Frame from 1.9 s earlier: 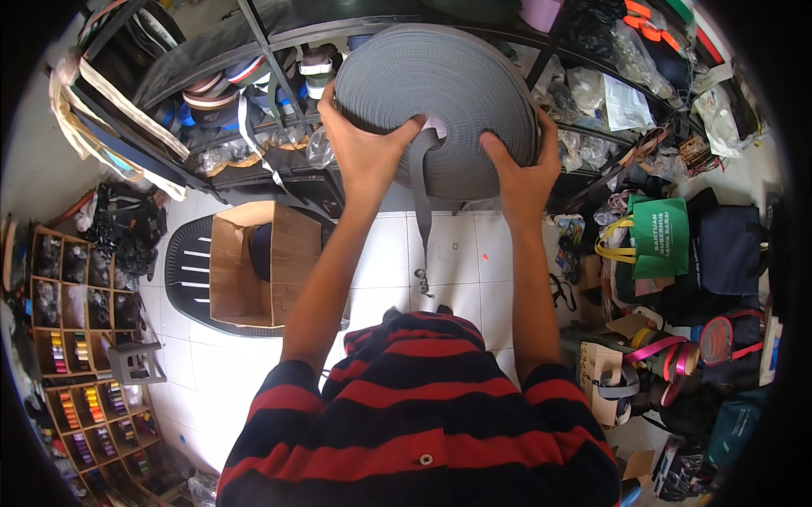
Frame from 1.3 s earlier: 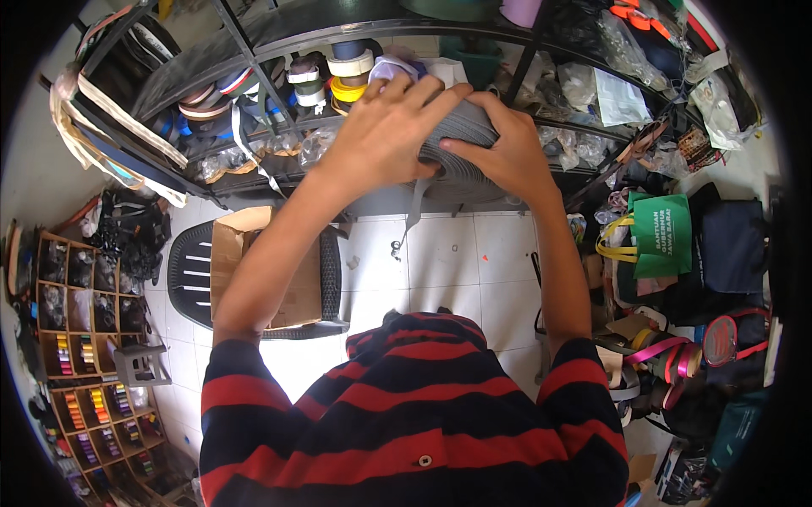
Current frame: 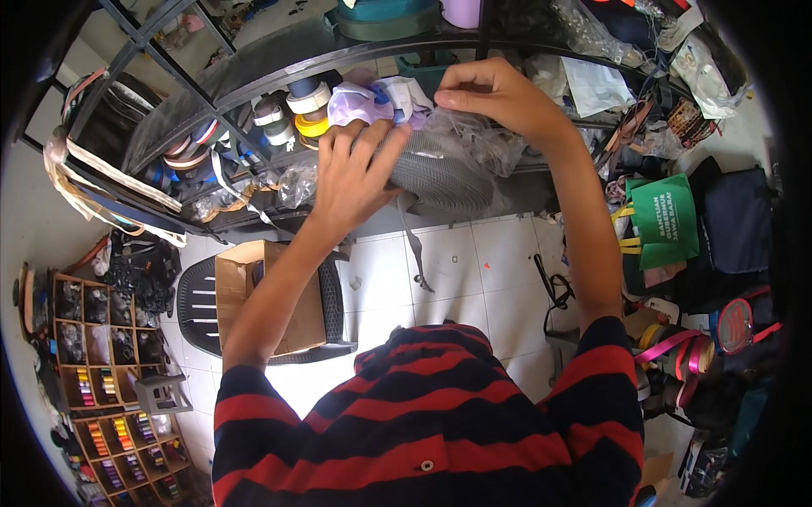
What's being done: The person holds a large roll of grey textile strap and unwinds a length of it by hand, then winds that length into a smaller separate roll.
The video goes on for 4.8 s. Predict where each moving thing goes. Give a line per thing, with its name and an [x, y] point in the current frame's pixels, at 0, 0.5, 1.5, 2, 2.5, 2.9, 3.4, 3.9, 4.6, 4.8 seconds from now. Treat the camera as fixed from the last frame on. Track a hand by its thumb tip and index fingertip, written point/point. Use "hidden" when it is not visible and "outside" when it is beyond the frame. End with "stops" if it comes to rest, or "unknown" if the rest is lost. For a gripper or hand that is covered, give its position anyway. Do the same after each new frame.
large roll of grey textile strap: [434, 174] [433, 184] [399, 157] [407, 226] [411, 299] [421, 309] stops
clear plastic wrapping: [459, 129] [463, 164] hidden hidden hidden hidden hidden hidden hidden hidden
left hand: [395, 190]/[421, 135] [394, 196]/[426, 154] [391, 155]/[374, 85] [395, 219]/[361, 185] [399, 296]/[353, 272] [408, 307]/[358, 277] [420, 324]/[398, 293] [409, 307]/[410, 297] [401, 322]/[405, 314] [400, 323]/[398, 316]
right hand: [442, 106]/[436, 104] [430, 146]/[422, 145] [438, 140]/[463, 119] [411, 229]/[418, 231] [489, 267]/[479, 263] [492, 283]/[459, 289] [488, 293]/[462, 289] [484, 285]/[458, 283] [480, 281]/[455, 282] [479, 281]/[454, 282]

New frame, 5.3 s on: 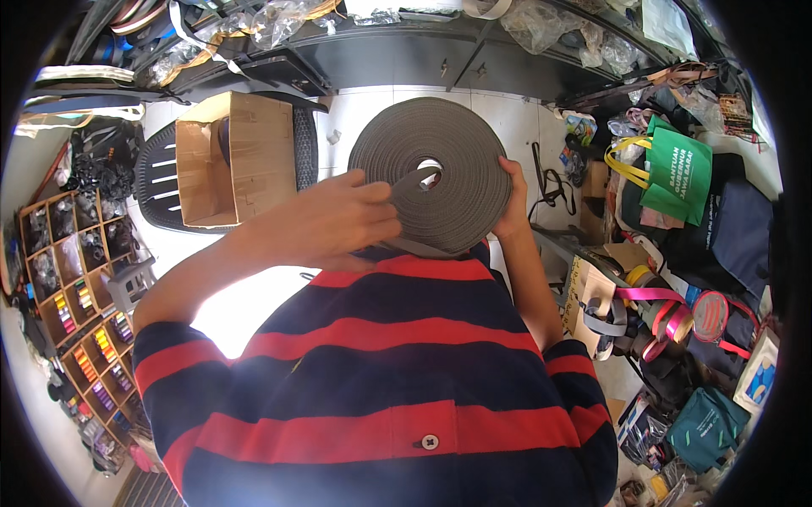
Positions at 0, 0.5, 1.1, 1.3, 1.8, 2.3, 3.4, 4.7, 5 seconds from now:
large roll of grey textile strap: [429, 175] [432, 177] [431, 175] [427, 175] [423, 153] [426, 145] [426, 138] [445, 136] [483, 91]
left hand: [368, 257]/[365, 233] [251, 309]/[242, 251] [400, 199]/[396, 189] [406, 182]/[396, 175] [430, 189]/[439, 177] [387, 200]/[379, 199] [410, 132]/[406, 130] [402, 163]/[412, 116] [354, 101]/[354, 85]
right hand: [503, 157]/[469, 151] [506, 162]/[469, 154] [501, 158]/[468, 152] [498, 159]/[463, 153] [504, 142]/[470, 128] [503, 138]/[468, 123] [506, 127]/[469, 114] [522, 134]/[483, 118] [574, 126]/[537, 89]

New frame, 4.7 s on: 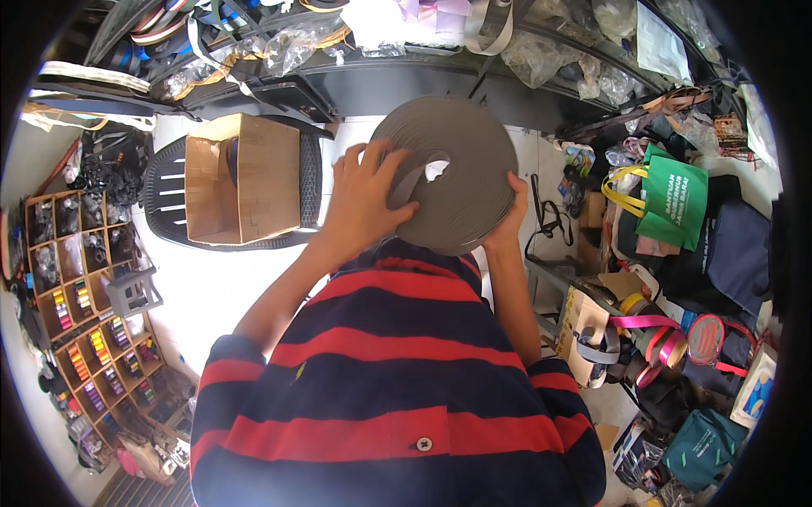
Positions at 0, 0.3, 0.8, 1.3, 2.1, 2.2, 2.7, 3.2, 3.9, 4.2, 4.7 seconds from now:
large roll of grey textile strap: [441, 172] [478, 132] [439, 152] [454, 145] [489, 103] [482, 104] [461, 106] [409, 128] [370, 41] [371, 49] [380, 111]
left hand: [401, 197]/[412, 153] [358, 138]/[358, 123] [422, 39]/[446, 36] [397, 31]/[412, 45] [407, 22]/[406, 15] [401, 20]/[400, 17] [355, 86]/outside [410, 131]/[422, 69] [287, 17]/outside [267, 51]/[276, 1] [289, 114]/[336, 100]
right hand: [514, 171]/[479, 155] [563, 163]/[531, 127] [550, 159]/[501, 122] [574, 183]/[500, 131] [581, 205]/[529, 127] [573, 207]/[520, 125] [562, 172]/[526, 115] [429, 123]/[430, 87] [472, 60]/[507, 39] [473, 58]/[501, 41] [452, 89]/[460, 76]

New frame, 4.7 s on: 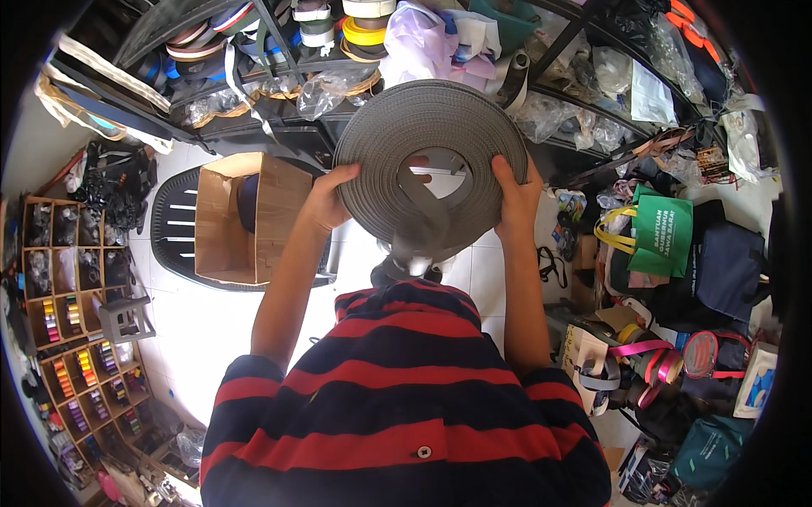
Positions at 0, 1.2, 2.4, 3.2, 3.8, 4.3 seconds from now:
large roll of grey textile strap: [431, 169] [431, 172] [432, 175] [419, 180] [429, 186] [418, 207]
left hand: [350, 162]/[387, 153] [352, 173]/[387, 152] [350, 171]/[384, 151] [348, 176]/[385, 165] [410, 237]/[393, 210] [381, 230]/[359, 196]
right hand: [494, 154]/[497, 141] [492, 156]/[493, 143] [493, 159]/[492, 148] [475, 170]/[473, 160] [452, 186]/[473, 181] [434, 204]/[455, 186]

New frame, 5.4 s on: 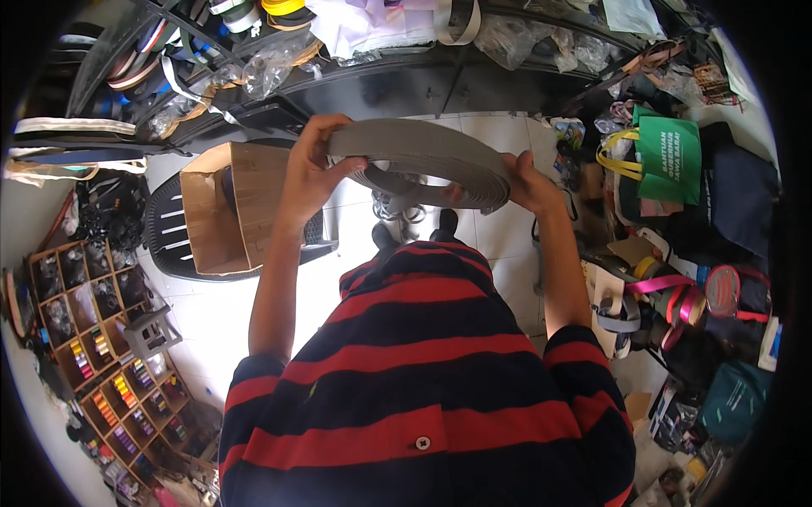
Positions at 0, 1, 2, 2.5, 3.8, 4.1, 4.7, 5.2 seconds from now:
large roll of grey textile strap: [419, 162] [489, 143] [536, 193] [503, 184] [536, 151] [533, 146] [535, 135] [529, 139]
left hand: [371, 166]/[357, 124] [416, 112]/[423, 101] unknown
right hand: [523, 155]/[460, 170] [540, 142]/[500, 140] [510, 222]/[503, 212] [519, 201]/[518, 188] [565, 163]/[557, 134] [563, 158]/[555, 129] [564, 140]/[555, 117] [568, 154]/[565, 143]

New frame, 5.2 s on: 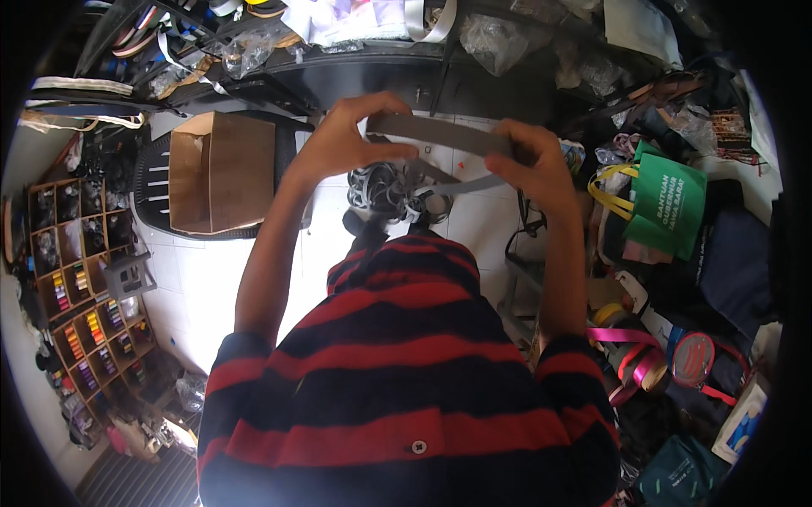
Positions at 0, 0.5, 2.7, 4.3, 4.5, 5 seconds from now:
large roll of grey textile strap: [440, 146] [465, 142] [287, 198] [274, 206] [249, 220] [299, 199]
left hand: [410, 146]/[405, 124] [323, 104]/[330, 92] [261, 62]/[299, 83] [289, 197]/[304, 221] [197, 109]/[211, 129] [192, 101]/[208, 101]
right hand: [481, 167]/[485, 154] [685, 217]/[655, 154] [418, 164]/[460, 140] [621, 17]/outside [292, 193]/[301, 184] [371, 224]/[372, 214]

